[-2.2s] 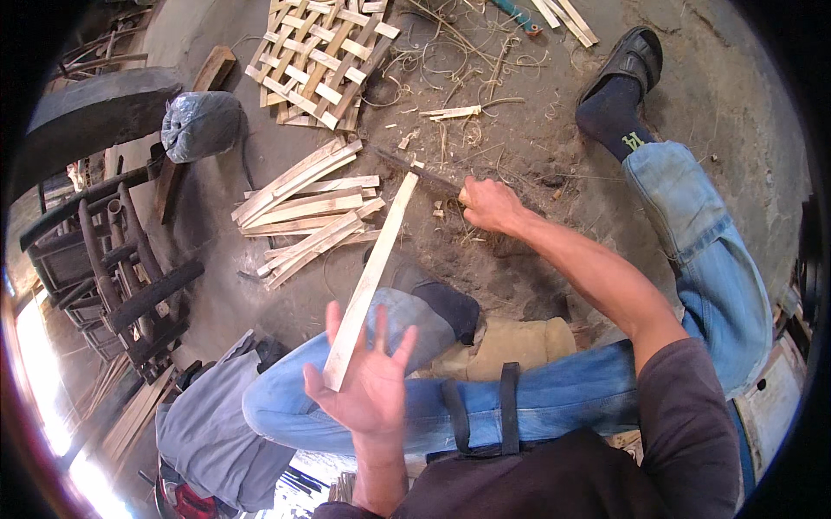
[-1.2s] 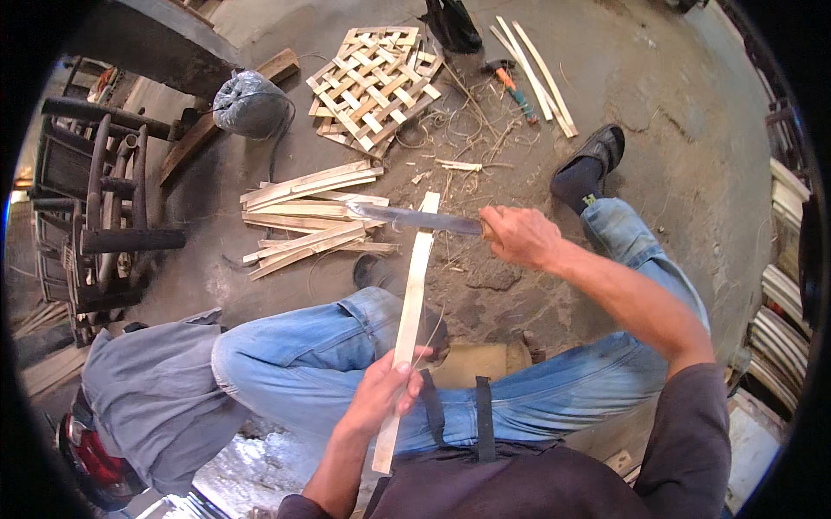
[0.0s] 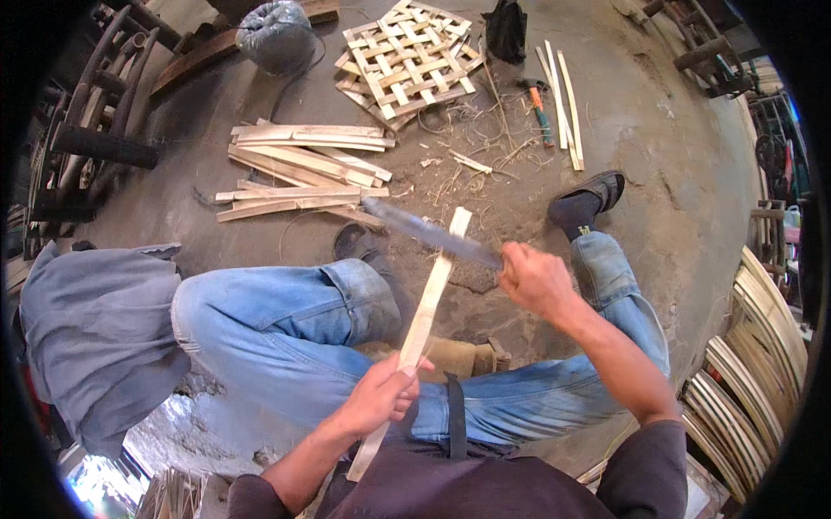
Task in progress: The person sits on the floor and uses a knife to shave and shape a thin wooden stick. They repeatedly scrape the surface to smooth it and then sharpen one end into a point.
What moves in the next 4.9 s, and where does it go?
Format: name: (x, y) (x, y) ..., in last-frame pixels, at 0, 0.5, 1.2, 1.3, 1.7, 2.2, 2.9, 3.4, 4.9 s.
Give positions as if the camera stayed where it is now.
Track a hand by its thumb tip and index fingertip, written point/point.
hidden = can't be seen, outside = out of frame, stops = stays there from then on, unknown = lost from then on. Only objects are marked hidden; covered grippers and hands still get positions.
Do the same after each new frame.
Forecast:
flat pale wooden stick: (415, 340) (418, 339) (420, 344) (419, 339) (431, 345) (433, 342) (433, 335) (425, 340) (402, 184)
long knife with wooden handle: (454, 244) (434, 293) (428, 318) (439, 287) (460, 255) (434, 307) (504, 190) (418, 355) (480, 229)
left hand: (413, 372)/(429, 365) (414, 379)/(428, 359) (417, 371)/(421, 387) (420, 362)/(424, 377) (429, 371)/(433, 388) (432, 371)/(436, 383) (426, 368)/(438, 376) (410, 360)/(432, 381) (354, 144)/(370, 127)
right hand: (500, 277)/(508, 257) (488, 308)/(497, 290) (491, 325)/(497, 319) (495, 315)/(501, 305) (514, 290)/(523, 282) (502, 320)/(505, 312) (539, 245)/(543, 237) (493, 349)/(495, 342) (471, 297)/(477, 283)

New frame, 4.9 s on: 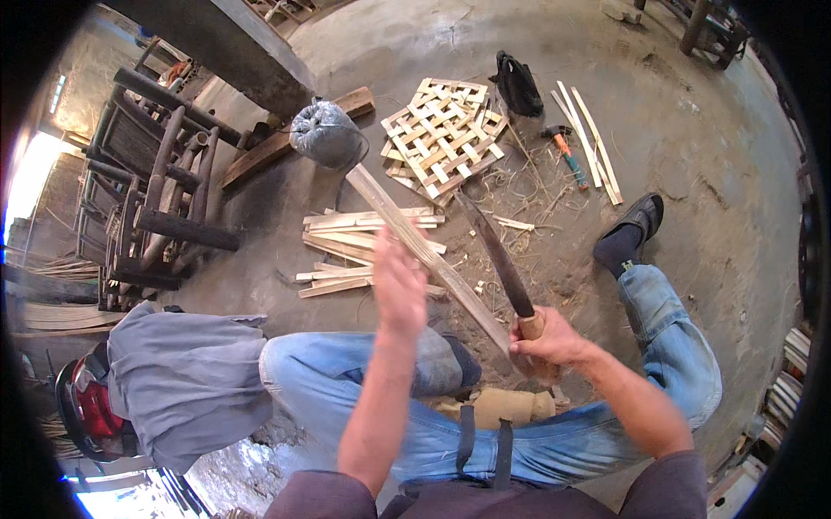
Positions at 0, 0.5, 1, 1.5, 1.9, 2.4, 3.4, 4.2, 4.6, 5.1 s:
flat pale wooden stick: (431, 259) (437, 262) (456, 279) (469, 278) (475, 273) (469, 275) (463, 270) (507, 280) (500, 276) (457, 278)
long knife with wooden handle: (512, 285) (558, 277) (434, 309) (429, 311) (465, 286) (461, 291) (534, 286) (500, 299) (478, 300) (421, 320)
left hand: (383, 236)/(397, 218) (366, 258)/(392, 262) (394, 289)/(397, 288) (410, 305)/(401, 302) (425, 306)/(413, 310) (416, 304)/(406, 306) (374, 329)/(365, 336) (506, 345)/(481, 351) (488, 342)/(466, 345) (386, 307)/(382, 310)
right hand: (510, 348)/(516, 334) (542, 287)/(559, 267) (468, 358)/(477, 339) (466, 350)/(474, 334) (489, 330)/(495, 314) (489, 328)/(493, 319) (528, 301)/(535, 293) (533, 337)/(534, 319) (525, 334)/(523, 321) (468, 352)/(471, 339)

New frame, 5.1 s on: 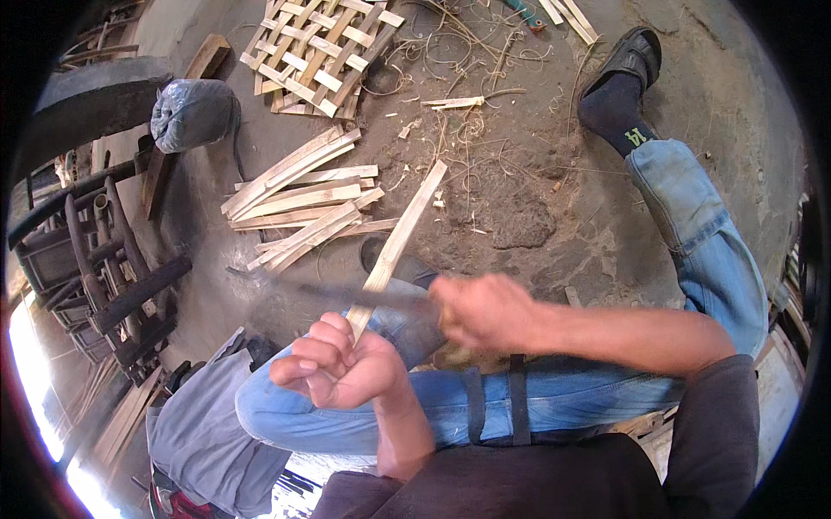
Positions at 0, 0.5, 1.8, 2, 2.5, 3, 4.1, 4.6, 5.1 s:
flat pale wooden stick: (387, 259) (395, 253) (401, 262) (372, 274) (391, 252) (380, 246) (333, 275) (405, 247) (396, 246)
long knife with wooden handle: (377, 298) (405, 290) (439, 214) (458, 195) (436, 205) (385, 259) (459, 182) (400, 257) (443, 190)
left hand: (304, 365)/(304, 365) (320, 371)/(316, 369) (330, 380)/(329, 374) (279, 424)/(283, 414) (329, 360)/(325, 337) (302, 360)/(296, 339) (222, 415)/(252, 407) (318, 369)/(345, 348) (287, 399)/(316, 367)
right hand: (449, 317)/(448, 295) (466, 312)/(467, 285) (480, 243)/(479, 225) (492, 230)/(493, 210) (479, 247)/(482, 229) (450, 282)/(449, 253) (478, 226)/(482, 204) (477, 268)/(478, 247) (489, 224)/(493, 205)

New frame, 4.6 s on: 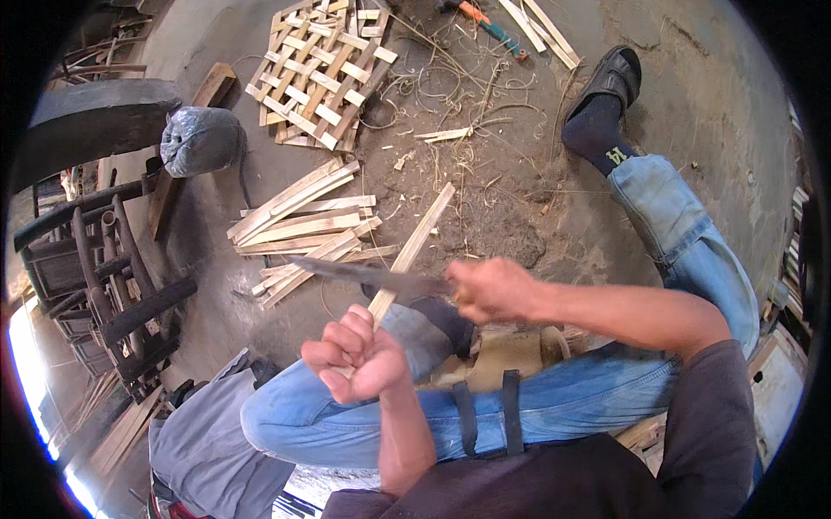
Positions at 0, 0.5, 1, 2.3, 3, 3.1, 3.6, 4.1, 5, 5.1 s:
flat pale wooden stick: (397, 270) (389, 269) (367, 270) (382, 255) (375, 256) (373, 260) (377, 258) (383, 262) (435, 299) (432, 299)
long knife with wooden handle: (396, 280) (438, 217) (383, 289) (437, 209) (428, 212) (434, 206) (435, 197) (411, 232) (445, 240) (455, 243)
left hand: (317, 379)/(343, 361) (288, 405)/(316, 378) (279, 369)/(309, 357) (312, 371)/(323, 337) (302, 378)/(319, 349) (303, 374)/(320, 345) (297, 362)/(313, 337) (312, 370)/(332, 345) (431, 326)/(441, 314) (433, 328)/(445, 317)
right hand: (469, 289)/(470, 270) (482, 248)/(485, 230) (429, 313)/(434, 293) (461, 255)/(463, 235) (455, 234)/(455, 221) (465, 232)/(466, 219) (466, 230)/(469, 213) (463, 254)/(459, 236) (423, 262)/(439, 256) (440, 267)/(459, 256)

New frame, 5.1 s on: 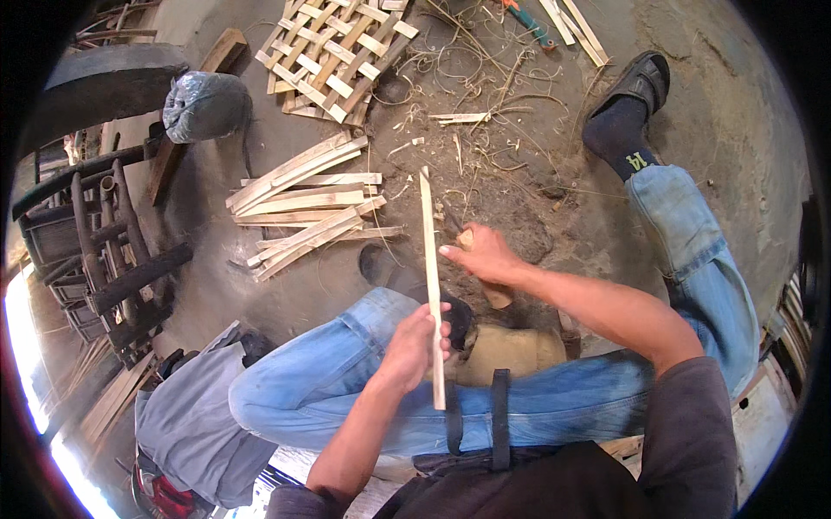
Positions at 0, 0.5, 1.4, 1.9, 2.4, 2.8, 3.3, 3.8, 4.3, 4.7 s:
flat pale wooden stick: (434, 287) (415, 317) (432, 350) (436, 299) (431, 307) (442, 318) (445, 330) (449, 294) (450, 303) (434, 271)
long knife with wooden handle: (461, 231) (438, 253) (502, 191) (458, 243) (450, 241) (440, 257) (474, 213) (464, 251) (484, 206) (473, 209)
left hand: (432, 317)/(445, 307) (419, 366)/(428, 357) (433, 407)/(442, 396) (441, 331)/(444, 320) (432, 360)/(435, 346) (437, 390)/(440, 376) (440, 397)/(445, 380) (447, 319)/(460, 313) (443, 339)/(454, 321) (428, 342)/(424, 324)
right hand: (443, 255)/(464, 245) (497, 269)/(500, 258) (541, 223)/(547, 207) (497, 261)/(498, 248) (510, 253)/(509, 239) (514, 257)/(517, 241) (533, 226)/(536, 211) (517, 258)/(518, 244) (471, 225)/(482, 221) (468, 215)/(482, 208)

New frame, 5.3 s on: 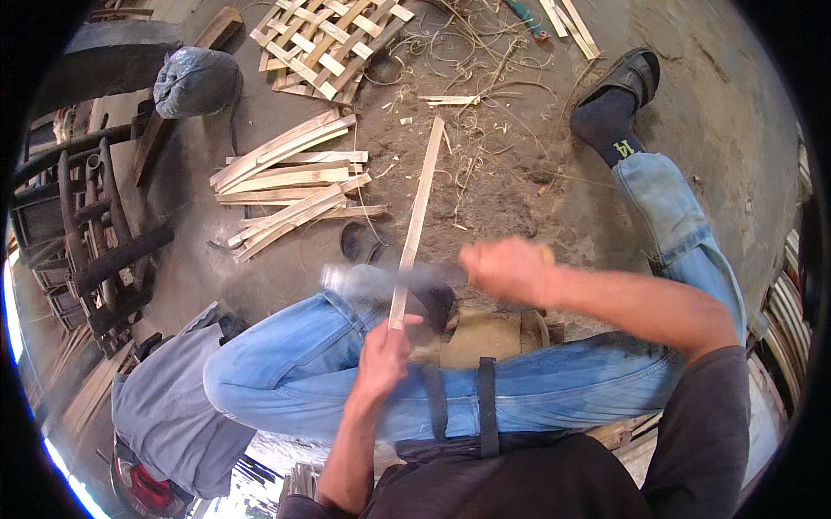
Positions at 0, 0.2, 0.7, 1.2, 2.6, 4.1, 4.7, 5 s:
flat pale wooden stick: (410, 247) (416, 245) (399, 241) (392, 237) (412, 241) (417, 241) (409, 299) (399, 320)
long knife with wooden handle: (422, 275) (435, 217) (485, 143) (404, 261) (430, 263) (451, 183) (447, 201) (420, 291)
left hand: (399, 321)/(418, 323) (400, 324)/(418, 327) (376, 324)/(397, 323) (367, 309)/(382, 311) (405, 269)/(415, 282) (416, 276)/(430, 282) (405, 343)/(422, 352) (395, 368)/(401, 348)
right hand: (481, 261)/(481, 250) (491, 222)/(490, 211) (512, 183)/(517, 169) (460, 276)/(460, 264) (484, 272)/(481, 254) (486, 202)/(488, 185) (521, 198)/(525, 181) (504, 293)/(505, 277)

